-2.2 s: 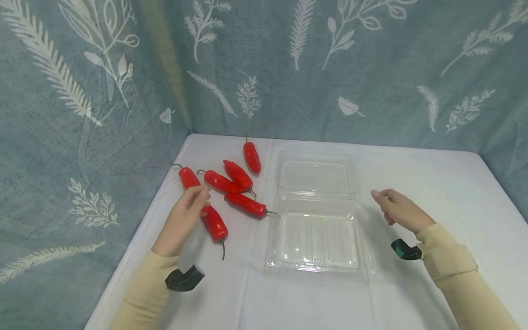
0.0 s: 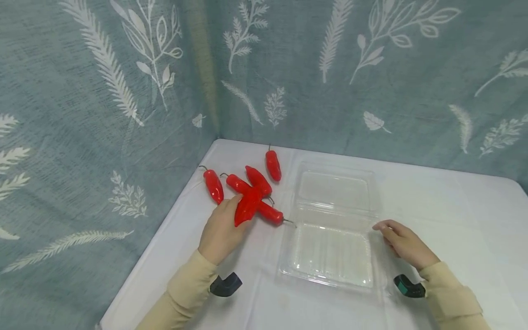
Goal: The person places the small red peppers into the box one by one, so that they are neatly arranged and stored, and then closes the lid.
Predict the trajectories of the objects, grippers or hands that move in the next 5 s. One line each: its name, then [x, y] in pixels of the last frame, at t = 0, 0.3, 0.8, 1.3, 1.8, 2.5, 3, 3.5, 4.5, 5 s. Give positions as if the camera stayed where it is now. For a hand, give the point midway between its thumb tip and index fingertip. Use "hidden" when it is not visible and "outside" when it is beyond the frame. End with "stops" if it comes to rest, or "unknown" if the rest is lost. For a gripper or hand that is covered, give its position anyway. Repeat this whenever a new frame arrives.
red pepper: [248, 205] [280, 200] [326, 208] [344, 231] [337, 235] stops
left hand: [238, 208] [265, 203] [306, 208] [323, 226] [318, 230] [320, 230] [315, 215] [222, 166] [206, 179] [203, 180]

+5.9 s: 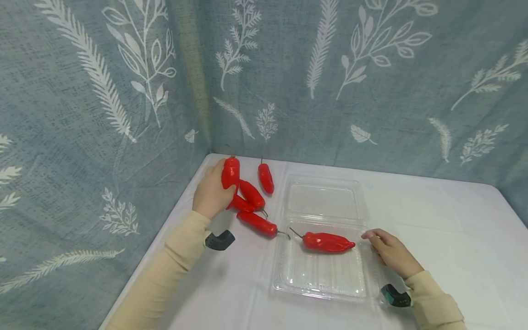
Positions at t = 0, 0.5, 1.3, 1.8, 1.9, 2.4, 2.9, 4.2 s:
red pepper: [230, 181] [273, 187] [325, 253] [325, 264] [323, 264] [320, 264] [319, 264] [323, 260]
left hand: [221, 175] [262, 185] [315, 249] [314, 261] [313, 261] [310, 260] [309, 258] [236, 198]

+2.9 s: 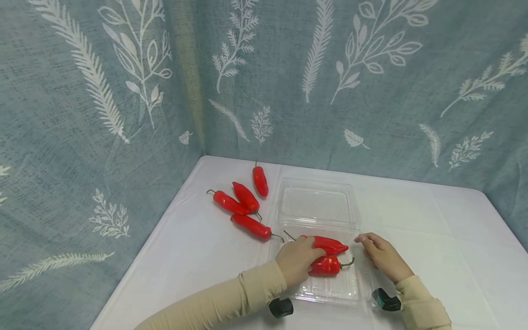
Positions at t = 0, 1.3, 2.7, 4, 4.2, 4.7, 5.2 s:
red pepper: [314, 266] [322, 257] stops
red pepper: [230, 204] [230, 204] [229, 205] [290, 223] [305, 241] [320, 275] [332, 282]
left hand: [304, 260] [231, 200] [220, 205] [281, 224] [295, 240] [311, 269] [319, 276]

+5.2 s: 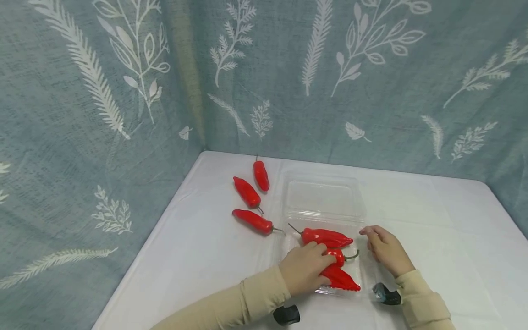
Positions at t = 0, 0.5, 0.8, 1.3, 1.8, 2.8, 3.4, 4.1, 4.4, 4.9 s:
red pepper: [247, 192] [247, 192] [247, 192] [247, 192] [247, 192] [248, 195] [248, 195] [248, 188] [256, 188] [275, 193]
left hand: [320, 270] [320, 270] [320, 271] [288, 214] [241, 188] [240, 195] [240, 194] [242, 189] [250, 188] [268, 193]

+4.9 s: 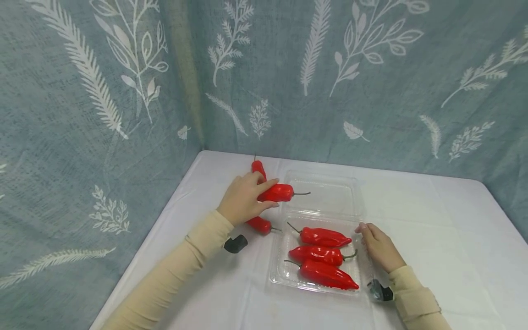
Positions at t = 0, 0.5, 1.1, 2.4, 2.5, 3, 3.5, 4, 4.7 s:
red pepper: [273, 192] [295, 206] [318, 219] [325, 232] [325, 232] [325, 233] [322, 229] stops
left hand: [266, 193] [288, 206] [307, 218] [314, 229] [314, 230] [313, 229] [290, 210] [259, 210] [245, 218]

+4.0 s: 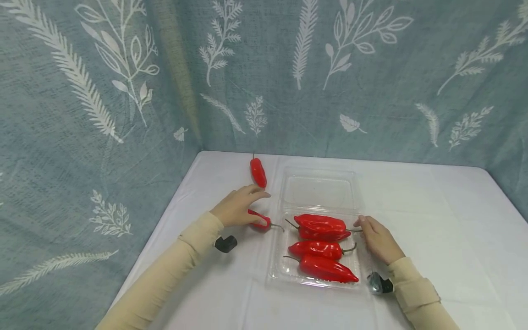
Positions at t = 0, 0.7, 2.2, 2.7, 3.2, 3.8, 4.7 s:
red pepper: [255, 219] [252, 218] [247, 222] [244, 214] [245, 203] [264, 205] [315, 225]
left hand: [257, 207] [244, 215] [238, 220] [236, 214] [236, 203] [255, 203] [302, 220]

